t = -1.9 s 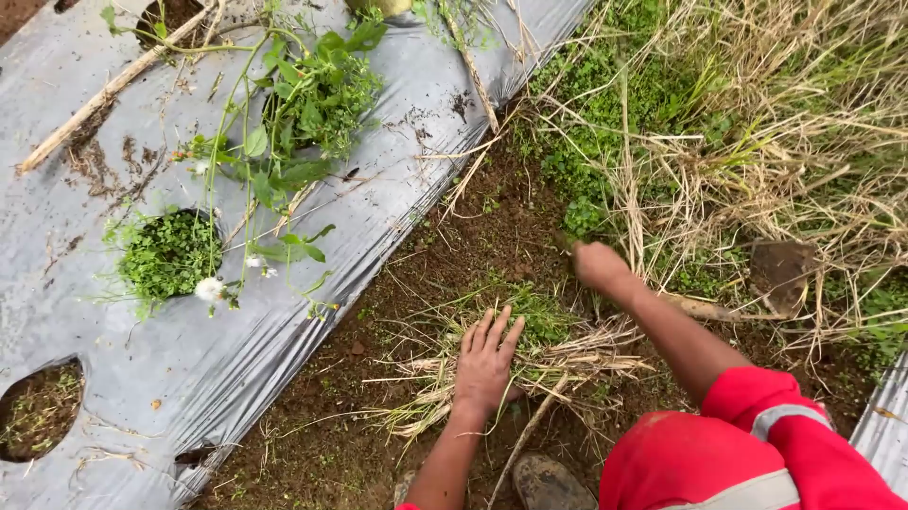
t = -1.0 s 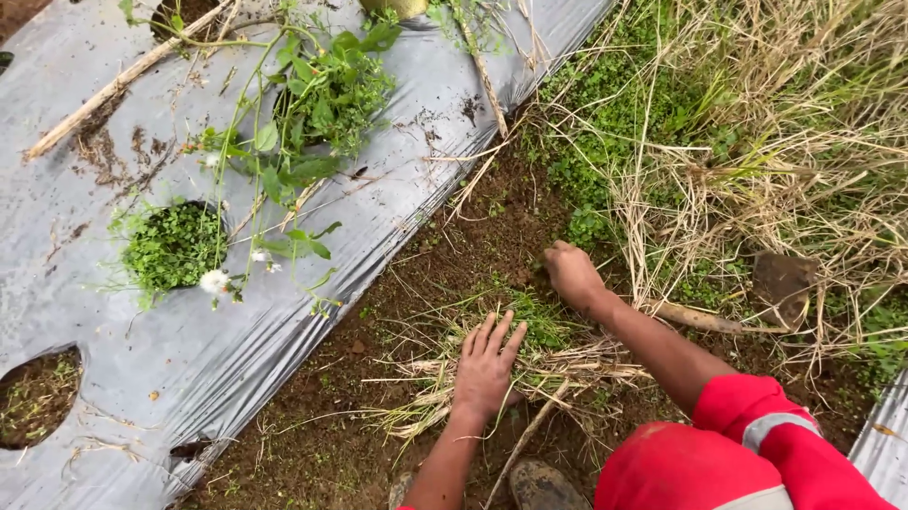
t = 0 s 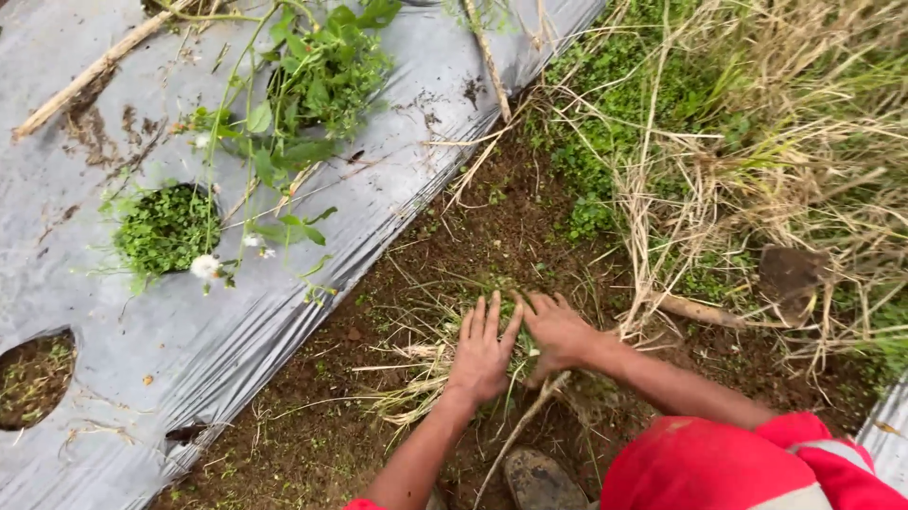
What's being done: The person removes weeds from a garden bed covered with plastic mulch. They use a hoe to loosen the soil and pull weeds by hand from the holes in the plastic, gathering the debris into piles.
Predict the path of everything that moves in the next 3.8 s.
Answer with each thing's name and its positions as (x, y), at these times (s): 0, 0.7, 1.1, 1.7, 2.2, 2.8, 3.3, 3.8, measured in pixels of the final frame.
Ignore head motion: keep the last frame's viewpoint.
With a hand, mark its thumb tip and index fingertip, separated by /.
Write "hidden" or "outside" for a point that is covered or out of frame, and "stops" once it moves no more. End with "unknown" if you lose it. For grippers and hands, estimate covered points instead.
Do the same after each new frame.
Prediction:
small hand hoe with wooden handle: (749, 312) (749, 312) (771, 303) (545, 254) (583, 357) (547, 327) outside outside
bundle of green weeds and dry straw: (490, 354) (500, 351) (505, 351) (483, 358) (496, 355) (483, 340) outside outside
left hand: (486, 365)/(521, 306) (485, 370)/(510, 306) (570, 438)/(539, 318) (511, 386)/(534, 321) (494, 356)/(548, 329) (494, 363)/(511, 307) outside outside
right hand: (528, 395)/(516, 298) (701, 309)/(687, 318) (735, 305)/(751, 313) (550, 288)/(548, 285) (573, 389)/(587, 347) (538, 373)/(555, 371) outside outside

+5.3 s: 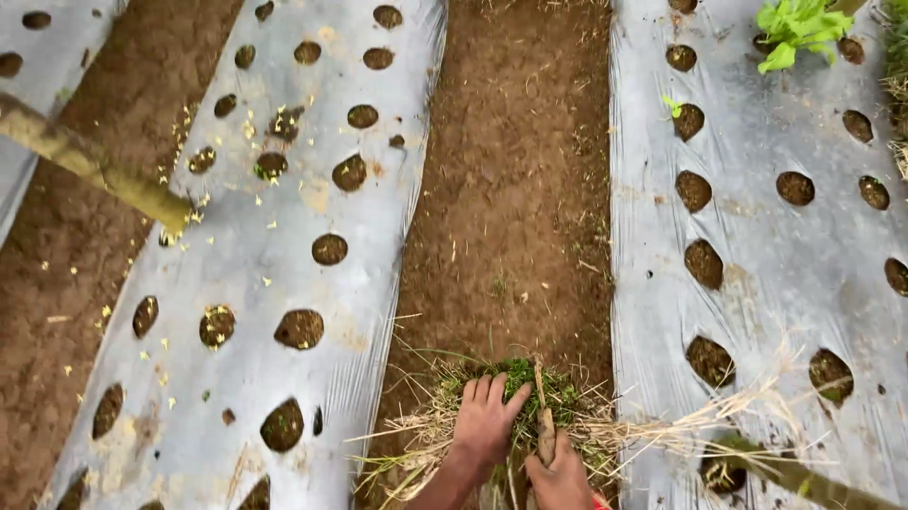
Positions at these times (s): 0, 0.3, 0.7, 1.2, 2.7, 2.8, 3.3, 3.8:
small hand hoe with wooden handle: (543, 417) (552, 312) (528, 150) (522, 19) outside outside outside outside
bundle of green weeds and dry straw: (504, 414) (522, 303) (506, 152) (499, 19) outside outside outside outside
left hand: (492, 433)/(530, 384) (512, 322)/(541, 273) (486, 170)/(511, 130) (480, 31)/(508, 2) outside outside outside outside
right hand: (532, 457)/(538, 454) (543, 340)/(576, 323) (518, 169)/(547, 158) (509, 33)/(519, 41) outside outside outside outside

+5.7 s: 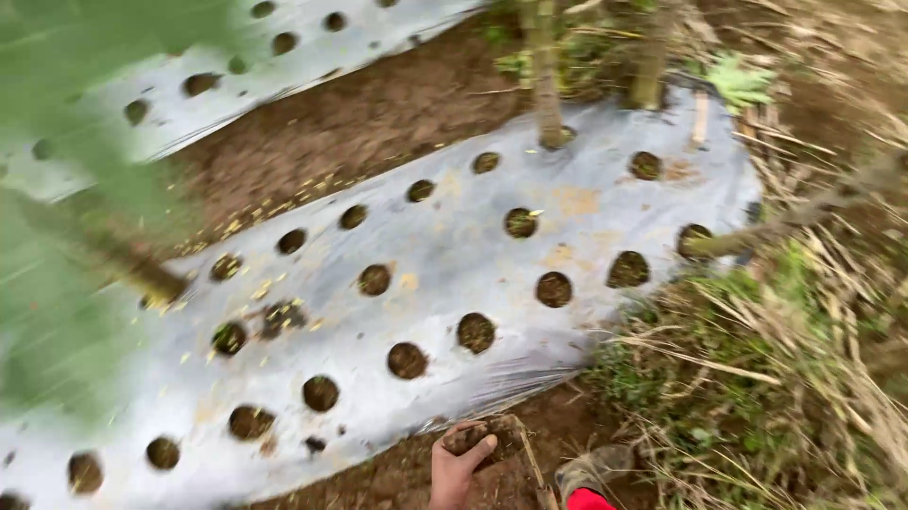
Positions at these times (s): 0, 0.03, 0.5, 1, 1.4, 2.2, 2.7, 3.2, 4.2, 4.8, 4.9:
small hand hoe with wooden handle: (522, 450) (508, 457) outside outside outside outside outside outside outside outside outside
left hand: (492, 433)/(484, 425) (479, 441)/(470, 438) outside outside outside outside outside outside outside outside outside

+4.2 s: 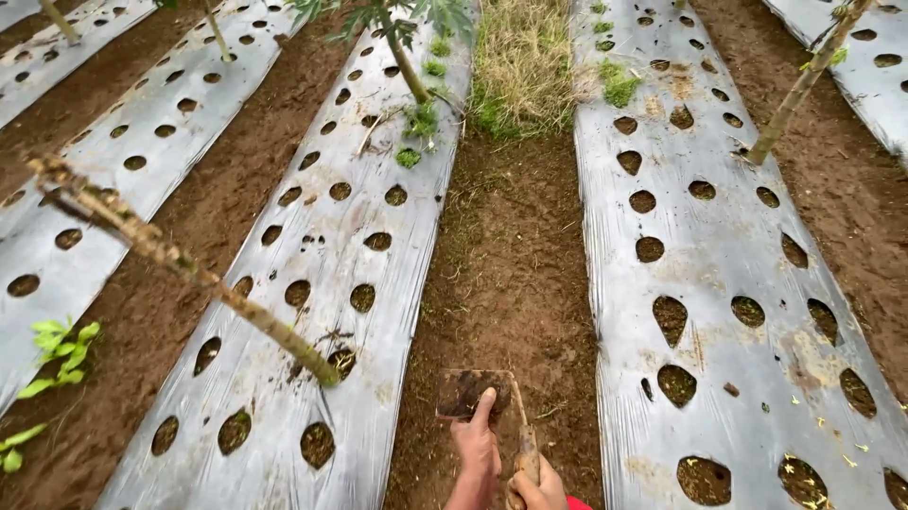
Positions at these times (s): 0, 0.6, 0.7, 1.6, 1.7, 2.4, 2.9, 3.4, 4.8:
small hand hoe with wooden handle: (516, 417) (553, 261) (559, 242) (545, 164) (541, 151) (531, 100) (548, 55) (567, 25) (508, 24)
left hand: (492, 390)/(480, 387) (533, 251)/(527, 259) (536, 234)/(530, 241) (531, 157)/(527, 165) (527, 156)/(523, 162) (494, 88)/(491, 108) (518, 62)/(514, 69) (514, 67)/(519, 76) (478, 90)/(480, 91)
right hand: (512, 471)/(514, 467) (553, 295)/(559, 295) (558, 275)/(564, 276) (541, 181)/(539, 185) (536, 167)/(534, 170) (529, 118)/(536, 118) (551, 63)/(555, 60) (562, 40)/(566, 38) (515, 29)/(515, 30)

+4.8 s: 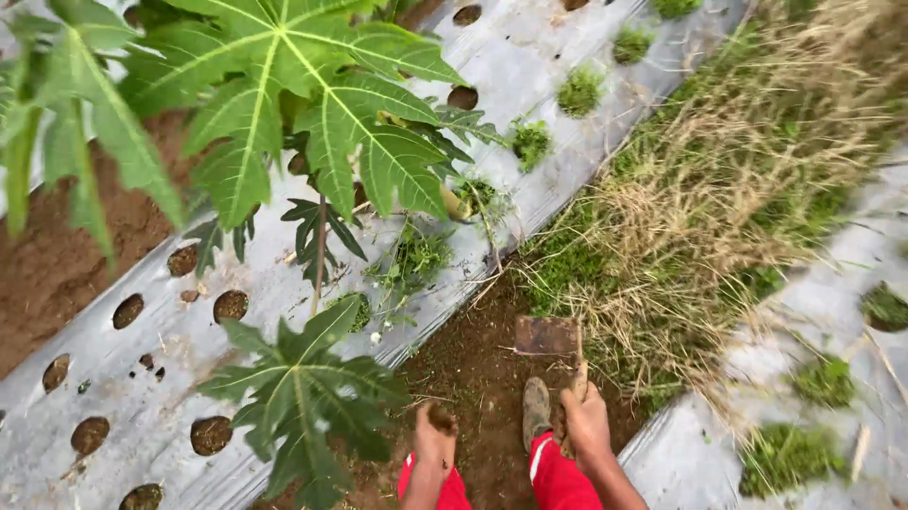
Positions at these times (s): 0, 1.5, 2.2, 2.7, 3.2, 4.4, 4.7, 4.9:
small hand hoe with wooden handle: (573, 357) (502, 302) (471, 279) (380, 194) (380, 180) (458, 240) stops
long leafy weed with white fluffy flowers: (402, 276) (407, 267) (352, 313) (356, 308) (352, 309) (352, 298) (354, 305) (356, 308)
long pale dry stalk: (327, 230) (327, 230) (327, 230) (327, 230) (325, 211) (314, 211) stops
left hand: (430, 405)/(437, 403) (428, 250)/(397, 238) (368, 280)/(367, 292) (372, 283)/(371, 288) (367, 283)/(366, 288) (373, 275)/(368, 278) (373, 285)/(364, 278) (365, 295)/(356, 288)
right hand: (566, 395)/(566, 397) (510, 318)/(519, 315) (480, 298)/(485, 293) (385, 222)/(392, 219) (373, 207)/(379, 210) (402, 241)/(397, 249) (365, 264)/(369, 264) (358, 270)/(362, 278)

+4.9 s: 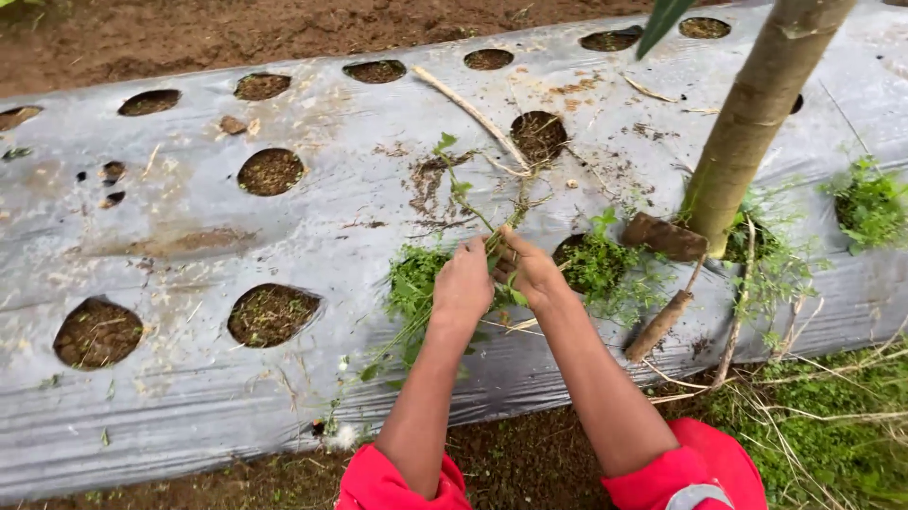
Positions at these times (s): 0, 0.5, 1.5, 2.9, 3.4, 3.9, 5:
small hand hoe with wooden handle: (682, 283) (682, 283) (682, 283) (682, 283) (682, 283) (666, 297) (688, 306)
long leafy weed with white fluffy flowers: (461, 283) (453, 291) (484, 256) (376, 210) (336, 219) outside (482, 280)
left hand: (485, 274)/(477, 253) (481, 288)/(473, 280) (498, 184)/(495, 206) (352, 139)/(346, 152) (313, 206)/(327, 191) outside (359, 352)/(345, 310)
right hand: (503, 223)/(495, 243) (494, 212)/(489, 227) (508, 250)/(497, 258) (564, 122)/(549, 138) (460, 201)/(459, 153) (646, 280)/(676, 313) (651, 345)/(669, 342)

